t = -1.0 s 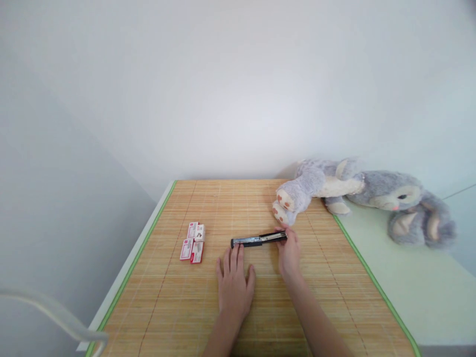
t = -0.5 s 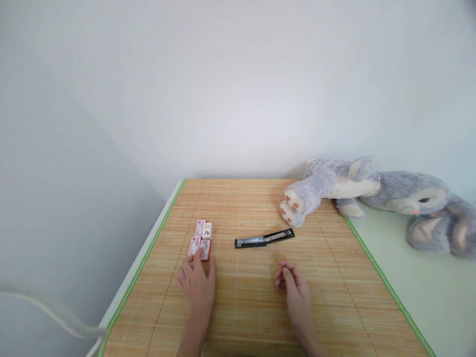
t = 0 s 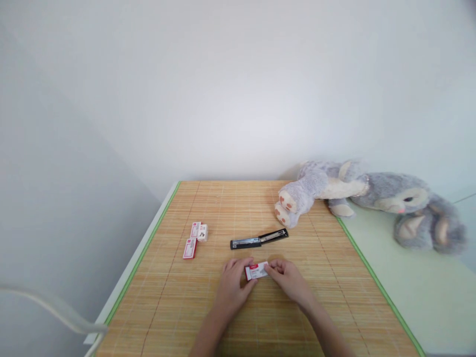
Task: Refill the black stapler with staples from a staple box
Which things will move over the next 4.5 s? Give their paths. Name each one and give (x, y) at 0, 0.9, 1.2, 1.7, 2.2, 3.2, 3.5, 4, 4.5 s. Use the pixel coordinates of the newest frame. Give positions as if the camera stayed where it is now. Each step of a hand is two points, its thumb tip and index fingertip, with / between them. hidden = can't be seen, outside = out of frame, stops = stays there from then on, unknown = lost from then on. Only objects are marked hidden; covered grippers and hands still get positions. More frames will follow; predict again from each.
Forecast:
right hand: (264, 265)/(268, 273) (258, 262)/(256, 264) (256, 266)/(256, 269) (274, 261)/(272, 262) (260, 269)/(258, 268) (258, 269)/(254, 271) (262, 262)/(263, 266) (266, 260)/(268, 265) (274, 273)/(268, 260)

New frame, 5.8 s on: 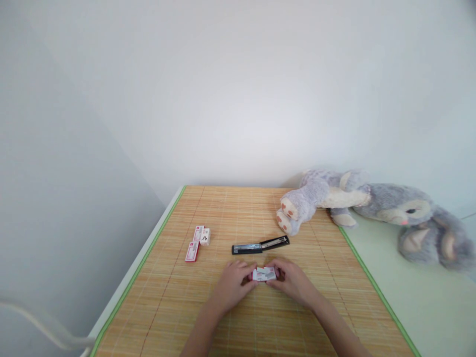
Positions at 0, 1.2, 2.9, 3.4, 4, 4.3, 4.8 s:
black stapler: (260, 246) (260, 246) (267, 255) (252, 259) (283, 258) (267, 261) (261, 258)
red and white staple box: (264, 274) (263, 274) (261, 275) (261, 275) (260, 273) (248, 265) (251, 261)
left hand: (259, 284)/(262, 266) (256, 274)/(260, 268) (250, 264)/(249, 254) (253, 266)/(248, 258) (249, 292)/(272, 270) (244, 278)/(252, 247) (207, 250)/(200, 240)
right hand: (272, 282)/(268, 272) (269, 283)/(266, 271) (277, 264)/(277, 261) (257, 264)/(257, 256) (280, 260)/(285, 262) (268, 261)/(267, 262) (269, 257)/(264, 253)

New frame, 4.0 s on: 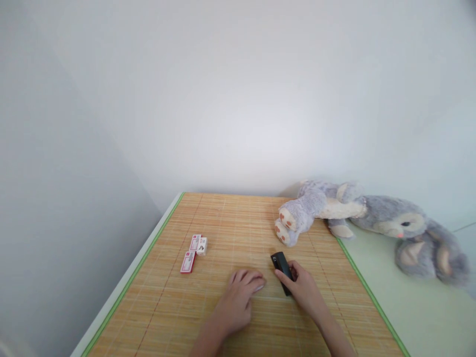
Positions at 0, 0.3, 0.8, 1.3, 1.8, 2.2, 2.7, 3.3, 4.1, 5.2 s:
black stapler: (282, 271) (266, 274) (259, 270) (261, 271) (261, 271) (261, 271) (261, 271) (261, 271) (261, 271) (301, 270)
red and white staple box: (258, 287) (246, 278) (249, 273) (249, 273) hidden hidden hidden hidden hidden hidden
red and white staple box: (188, 262) (188, 262) (189, 261) (219, 275) (251, 278) (251, 279) (251, 279) hidden hidden hidden
red and white staple box: (195, 243) (195, 243) (195, 243) (195, 243) (195, 243) (195, 243) (229, 271) (251, 278) (251, 278) (292, 271)
small white printed box: (202, 246) (202, 246) (202, 246) (202, 246) (202, 246) (202, 246) (202, 246) (205, 243) (228, 249) (287, 257)
left hand: (246, 307)/(271, 283) (241, 292)/(250, 258) (203, 261)/(196, 250) (218, 286)/(221, 265) (251, 296)/(256, 268) (196, 253)/(199, 234) (225, 282)/(228, 259) (216, 249)/(213, 244) (228, 244)/(227, 245) (294, 280)/(278, 250)
right hand: (279, 272)/(284, 275) (266, 274)/(265, 274) (267, 269)/(262, 265) (268, 270)/(262, 265) (268, 270)/(262, 267) (269, 270)/(263, 265) (268, 270)/(263, 266) (270, 271)/(268, 262) (256, 293)/(269, 263) (301, 293)/(300, 264)

